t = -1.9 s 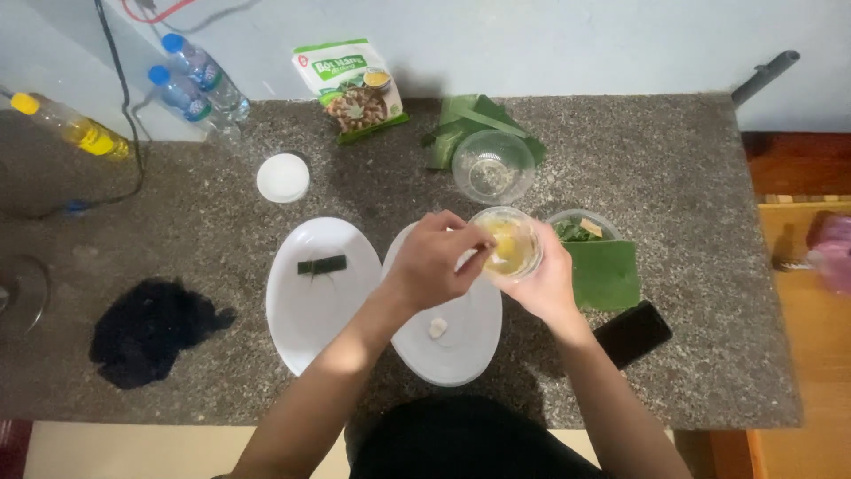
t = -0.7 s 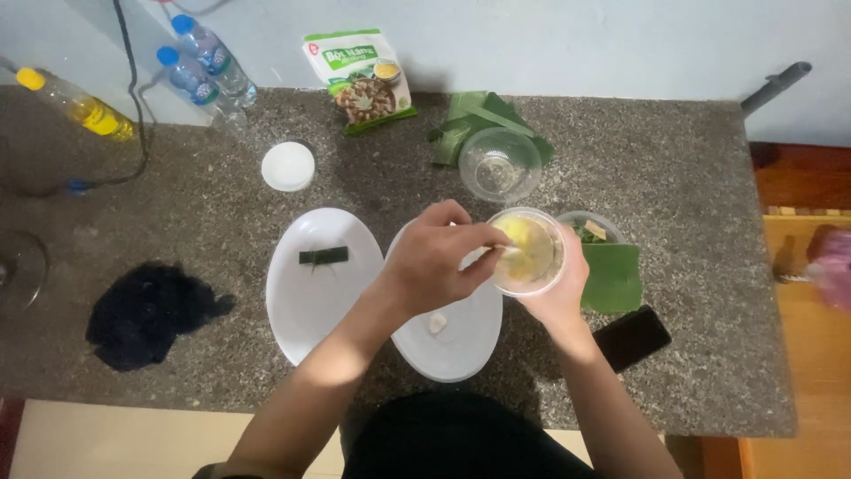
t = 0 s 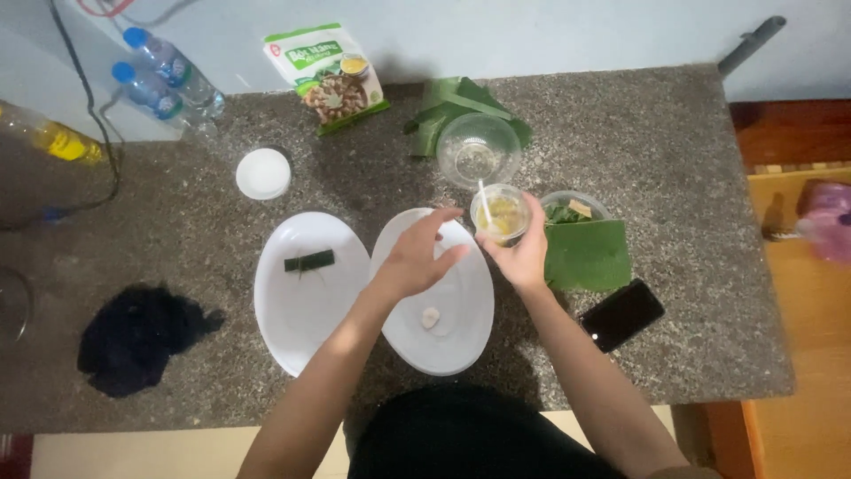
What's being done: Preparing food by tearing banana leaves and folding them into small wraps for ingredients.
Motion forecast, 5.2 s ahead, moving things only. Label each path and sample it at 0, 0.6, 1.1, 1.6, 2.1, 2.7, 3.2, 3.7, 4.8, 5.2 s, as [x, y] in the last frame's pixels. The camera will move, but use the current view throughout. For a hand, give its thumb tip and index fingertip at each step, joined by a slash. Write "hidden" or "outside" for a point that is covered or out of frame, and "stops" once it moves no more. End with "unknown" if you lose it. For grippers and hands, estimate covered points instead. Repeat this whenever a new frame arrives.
square banana leaf piece: [586, 255] [586, 255] [572, 254] [587, 248] [600, 353] [511, 440] [360, 441] [712, 446] outside outside
left hand: [466, 246]/[462, 212] [427, 277]/[416, 253] [473, 293]/[465, 270] [436, 328]/[429, 302] [430, 369]/[438, 323] [400, 462]/[391, 411] [411, 330]/[403, 331] [569, 290]/[562, 289] [691, 272]/[685, 273] [683, 300]/[667, 296]
right hand: [477, 237]/[526, 193] [500, 250]/[514, 225] [584, 265]/[620, 248] [615, 240]/[625, 236] [644, 302]/[664, 299] [593, 397]/[624, 398] [496, 371]/[503, 358] [572, 304]/[571, 296] [711, 271]/[724, 277] [648, 302]/[669, 287]

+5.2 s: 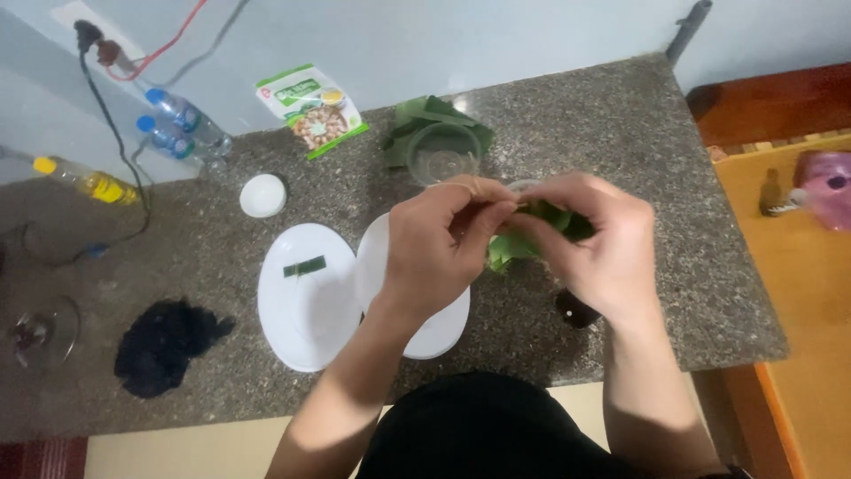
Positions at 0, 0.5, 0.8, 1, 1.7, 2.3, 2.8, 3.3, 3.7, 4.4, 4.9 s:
square banana leaf piece: [548, 222] [535, 227] [544, 230] [547, 229] [557, 237] [540, 250] [548, 231] [528, 233] [524, 227] [522, 242] [517, 247]
left hand: [512, 199]/[506, 201] [500, 205]/[495, 203] [520, 210]/[512, 205] [516, 206]/[508, 206] [525, 211]/[521, 208] [525, 210]/[525, 211] [519, 202]/[518, 201] [508, 196]/[510, 196] [507, 190]/[507, 192] [511, 200]/[511, 203] [501, 198]/[502, 201]
right hand: [513, 217]/[520, 200] [504, 209]/[499, 205] [507, 212]/[505, 208] [515, 213]/[512, 211] [525, 218]/[521, 213] [533, 215]/[535, 216] [524, 212]/[526, 206] [520, 205]/[517, 200] [517, 202]/[518, 196] [522, 208]/[518, 206] [517, 204]/[511, 202]

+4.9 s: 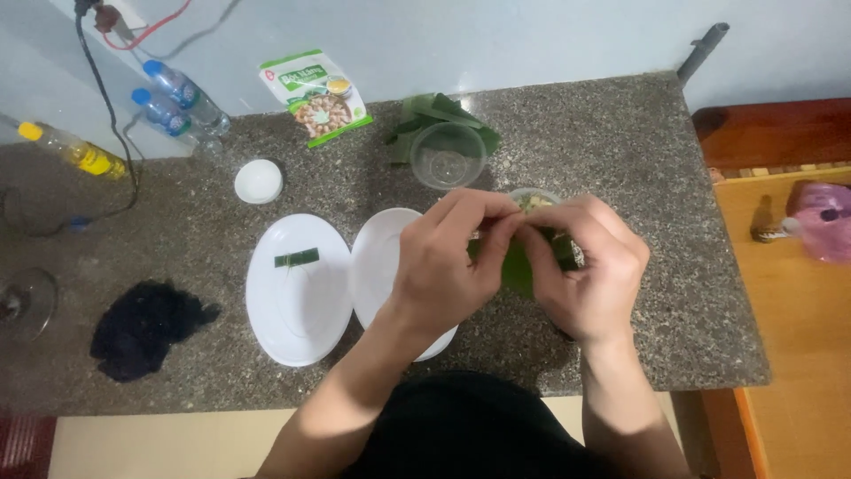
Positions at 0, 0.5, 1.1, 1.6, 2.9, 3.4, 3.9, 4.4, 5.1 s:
square banana leaf piece: [525, 266] [536, 255] [536, 259] [528, 264] [529, 288] [521, 287] [514, 288] [517, 299] [533, 248]
left hand: [514, 215]/[514, 218] [528, 219]/[525, 219] [516, 212]/[518, 219] [507, 208]/[505, 214] [527, 227]/[529, 232] [495, 217]/[503, 229] [475, 206]/[487, 219] [487, 215]/[500, 230] [491, 215]/[499, 223]
right hand: [528, 221]/[523, 219] [518, 233]/[528, 223] [531, 227]/[529, 225] [523, 230]/[527, 227] [516, 239]/[517, 243] [512, 245]/[513, 247] [503, 259]/[512, 251] [507, 266]/[508, 259] [509, 251]/[525, 211]

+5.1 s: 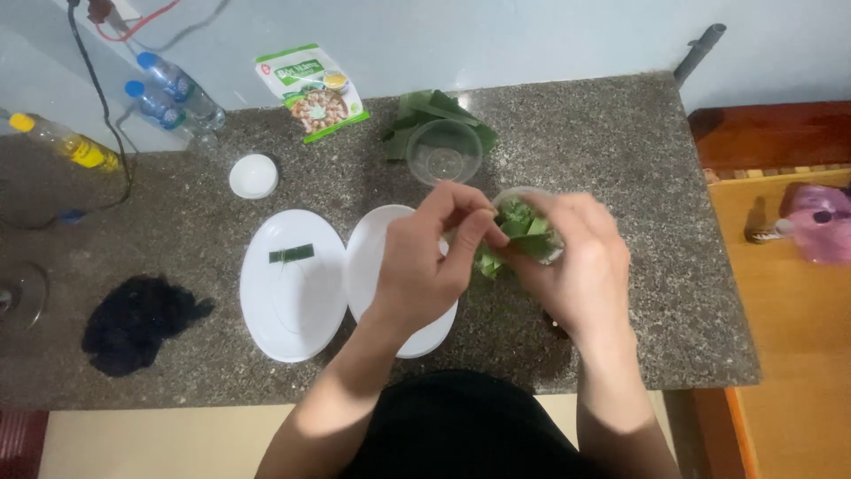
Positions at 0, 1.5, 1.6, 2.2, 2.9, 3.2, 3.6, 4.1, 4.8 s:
square banana leaf piece: [527, 245] [512, 269] [515, 267] [506, 294] [484, 242] [493, 271] [481, 272] [467, 278] [485, 312]
left hand: [484, 211]/[493, 220] [481, 208]/[491, 225] [472, 209]/[489, 228] [475, 225]/[484, 245] [478, 215]/[489, 232] [469, 208]/[480, 222] [446, 192]/[463, 201] [420, 188]/[442, 196] [401, 185]/[426, 190]
right hand: [502, 248]/[519, 208] [498, 238]/[502, 249] [496, 237]/[501, 245] [489, 249]/[493, 261] [490, 249]/[496, 248] [486, 236]/[491, 244] [477, 246]/[484, 246] [505, 253]/[493, 244] [473, 253]/[472, 251]

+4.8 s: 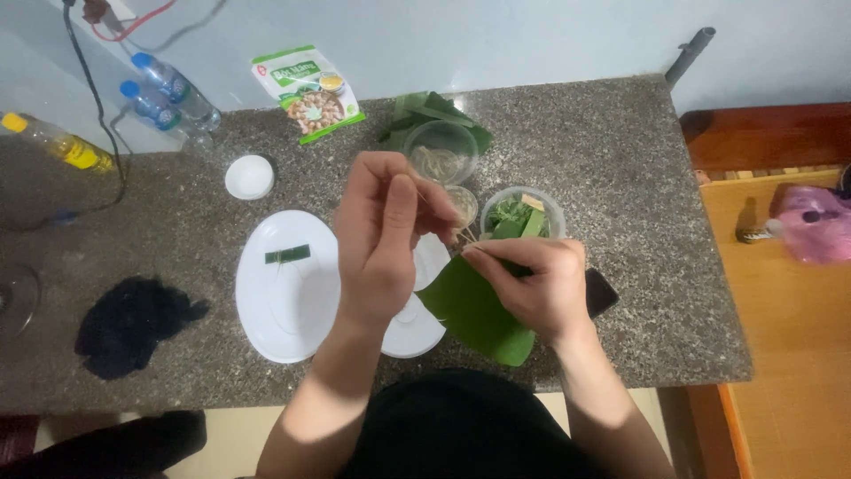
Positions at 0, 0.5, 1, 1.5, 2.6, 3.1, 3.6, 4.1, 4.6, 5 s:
square banana leaf piece: [481, 307] [480, 311] [498, 309] [534, 355] [505, 310] [537, 289] [580, 253] [569, 255] [569, 255] [503, 259]
thin banana leaf rib strip: [445, 213] [425, 170] [413, 182] [459, 241] [510, 220] [524, 225] [541, 203] [540, 215] [517, 238] hidden
left hand: [399, 182]/[424, 187] [387, 172]/[414, 176] [310, 132]/[335, 150] [464, 204]/[472, 210] [464, 248]/[472, 244] [461, 261]/[465, 261] [475, 227]/[479, 228] [489, 208]/[484, 213] [539, 200]/[541, 191] [512, 232]/[511, 215]
right hand: [469, 251]/[468, 249] [465, 250]/[463, 245] [480, 250]/[480, 245] [550, 252]/[463, 253] [515, 211]/[504, 216] [559, 189]/[550, 197] [601, 172]/[596, 186] [574, 190]/[576, 197] [603, 167]/[615, 146] [561, 205]/[562, 157]

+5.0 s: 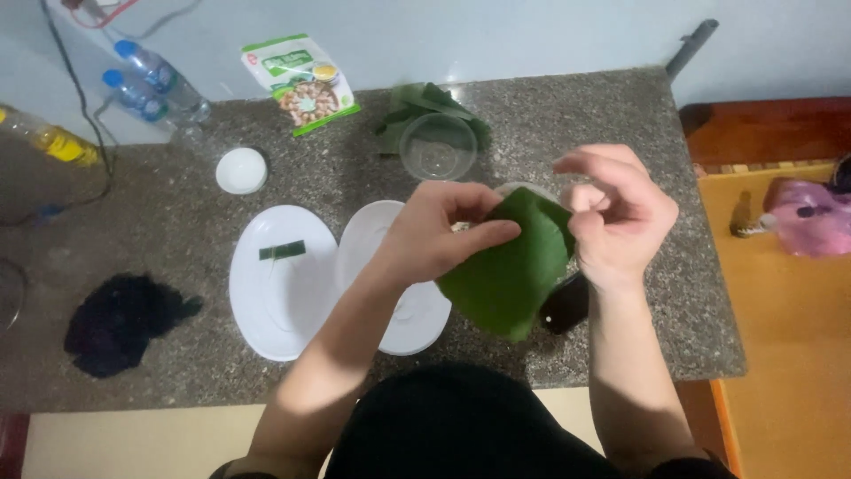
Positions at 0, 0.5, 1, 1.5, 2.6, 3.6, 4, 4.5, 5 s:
square banana leaf piece: [508, 263] [485, 256] [512, 227] [521, 201] [453, 243] [424, 249] [458, 262] [467, 261] [490, 246]
thin banana leaf fiber: hidden hidden hidden hidden [578, 169] [536, 221] hidden hidden hidden
left hand: [518, 237]/[517, 218] [447, 217]/[449, 215] [503, 237]/[499, 233] [509, 219]/[514, 218] [424, 215]/[423, 213] [407, 222]/[408, 215] [437, 227]/[440, 222] [396, 217]/[403, 211] [454, 252]/[445, 217]
right hand: [569, 209]/[570, 159] [594, 227]/[606, 210] [523, 216]/[528, 215] [530, 205]/[525, 223] [633, 150]/[618, 173] [546, 211]/[558, 209] [563, 192]/[522, 174] [521, 238]/[531, 213] [533, 218]/[552, 184]

